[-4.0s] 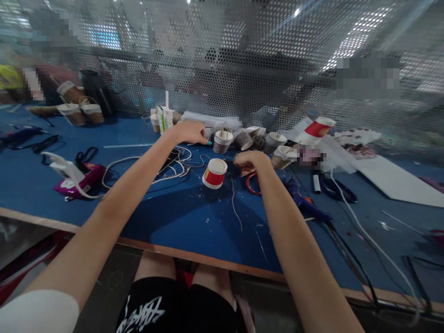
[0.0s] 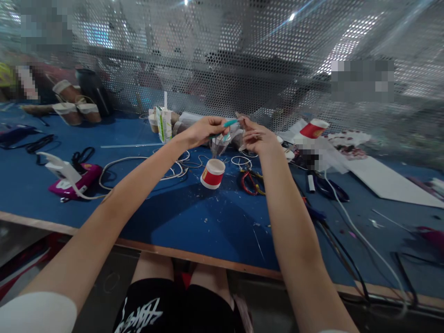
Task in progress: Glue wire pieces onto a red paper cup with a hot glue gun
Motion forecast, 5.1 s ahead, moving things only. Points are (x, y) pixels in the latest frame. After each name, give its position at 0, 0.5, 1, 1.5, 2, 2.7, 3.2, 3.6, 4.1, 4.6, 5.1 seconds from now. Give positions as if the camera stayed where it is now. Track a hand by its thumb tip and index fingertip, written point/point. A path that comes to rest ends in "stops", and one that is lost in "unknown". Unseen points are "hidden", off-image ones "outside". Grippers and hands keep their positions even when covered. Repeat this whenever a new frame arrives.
piece of brown twine: (223, 143) (198, 135) (202, 150) (205, 147) (222, 151) (225, 154) (225, 145) (229, 141) (227, 140) (222, 149) (221, 152)
twine-wrapped cup with handle: (219, 144) (219, 144) (219, 144) (221, 141) (212, 151) (213, 152) (202, 147) (200, 145) stops
left hand: (231, 127)/(224, 133) (209, 91)/(211, 104) (206, 123)/(205, 128) (214, 119)/(213, 125) (220, 136)/(213, 141) (221, 134)/(219, 133) (204, 152)/(202, 131) (205, 142)/(204, 116) (202, 148)/(194, 117) (192, 149)/(192, 133) (185, 152)/(187, 144)
right hand: (241, 119)/(239, 118) (246, 130)/(247, 135) (259, 146)/(255, 144) (245, 137)/(243, 145) (216, 146)/(218, 143) (226, 150)/(230, 150) (246, 139)/(251, 140) (247, 135)/(253, 136) (256, 121)/(260, 124) (241, 140)/(249, 142) (245, 147)/(252, 150)

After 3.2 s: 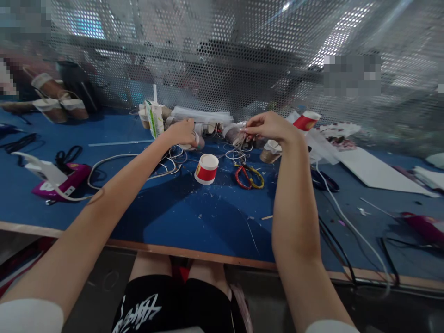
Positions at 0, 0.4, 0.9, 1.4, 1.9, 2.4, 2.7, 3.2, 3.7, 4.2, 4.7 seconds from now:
piece of brown twine: (219, 139) (222, 135) (220, 134) (216, 144) (214, 147) (215, 147) (221, 149) (214, 146) (224, 147) (227, 136) (213, 143)
left hand: (197, 147)/(195, 126) (198, 136)/(197, 110) (195, 143)/(186, 111) (186, 145)/(185, 128) (178, 147)/(180, 140) (175, 144)/(175, 136) (188, 148)/(184, 140) (191, 152)/(189, 140) (216, 151)/(221, 140) (216, 128)/(214, 130) (214, 124)/(210, 128)
right hand: (239, 132)/(244, 133) (241, 128)/(246, 129) (247, 112)/(252, 115) (233, 133)/(242, 135) (238, 140)/(245, 144) (240, 143)/(249, 147) (240, 147)/(252, 149) (232, 138)/(235, 140) (224, 132)/(229, 133) (240, 135)/(248, 138) (269, 127)/(275, 132)

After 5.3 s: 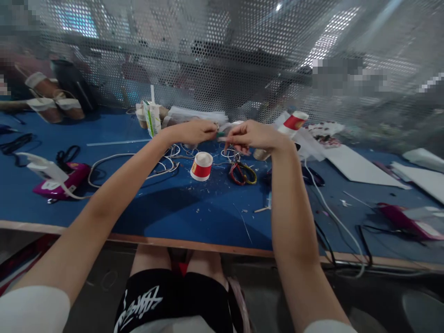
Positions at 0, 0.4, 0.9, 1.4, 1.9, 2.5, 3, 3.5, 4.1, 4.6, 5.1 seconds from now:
piece of brown twine: (221, 153) (221, 183) (215, 191) stops
blue hot glue gun: (268, 180) (268, 180) (281, 189) (283, 177) (237, 165) (232, 179) stops
left hand: (215, 135)/(207, 138) (204, 186)/(205, 189) (201, 173)/(196, 159) (206, 176)/(204, 154) (206, 177)/(202, 159) (206, 173)/(198, 158) stops
right hand: (219, 142)/(227, 149) (223, 187)/(223, 188) (281, 196)/(288, 180) (279, 180)/(282, 176) (230, 170)/(233, 168) (225, 177)/(229, 181) (227, 178)/(231, 182) stops

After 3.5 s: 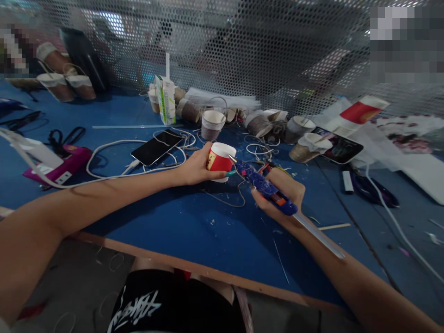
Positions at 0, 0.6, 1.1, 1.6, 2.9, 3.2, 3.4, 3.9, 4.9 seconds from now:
piece of brown twine: (238, 202) (238, 202) (238, 202) (238, 202) (238, 202) (238, 202) (238, 202) (238, 202) (239, 185)
blue hot glue gun: (266, 188) (268, 188) (269, 187) (272, 187) (277, 180) (291, 164) (313, 177) (328, 201) (333, 206)
left hand: (226, 176)/(219, 154) (226, 175)/(219, 154) (226, 175)/(219, 154) (226, 174)/(218, 153) (222, 172)/(221, 144) (222, 177)/(224, 148) (222, 181)/(227, 155) stops
right hand: (255, 184)/(265, 193) (255, 184)/(265, 193) (257, 184)/(268, 193) (259, 183)/(267, 192) (261, 180)/(268, 190) (279, 168)/(289, 170) (306, 182)/(315, 178) (314, 198)/(351, 190) (241, 182)/(238, 196)

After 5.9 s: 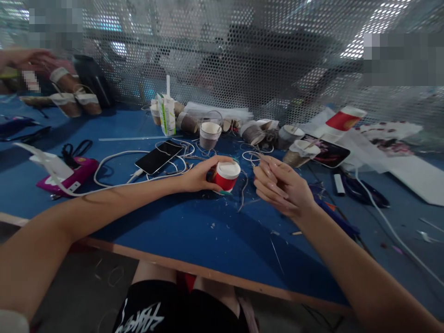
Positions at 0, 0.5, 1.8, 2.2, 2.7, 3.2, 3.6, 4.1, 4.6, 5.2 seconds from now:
piece of brown twine: (243, 187) (244, 208) stops
left hand: (224, 191)/(234, 163) (216, 186)/(236, 162) (219, 186)/(234, 169) stops
right hand: (264, 159)/(271, 177) (235, 183)/(238, 191) (237, 182)/(239, 190) (237, 182)/(239, 190) (233, 188)/(244, 190) (235, 186)/(244, 191) stops

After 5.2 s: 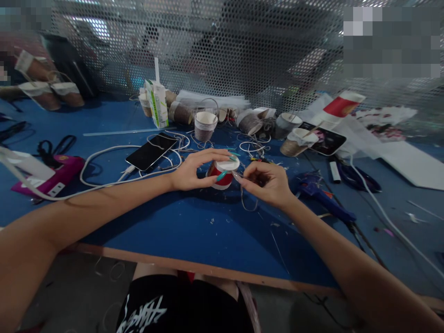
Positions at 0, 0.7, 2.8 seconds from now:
red paper cup: (224, 172) (224, 172) (219, 159)
piece of brown twine: (243, 202) (244, 202) (242, 188)
left hand: (220, 180)/(233, 161) (216, 179)/(233, 161) (222, 179)/(214, 137)
right hand: (237, 180)/(246, 184) (235, 182)/(245, 183) (298, 197)/(316, 184)

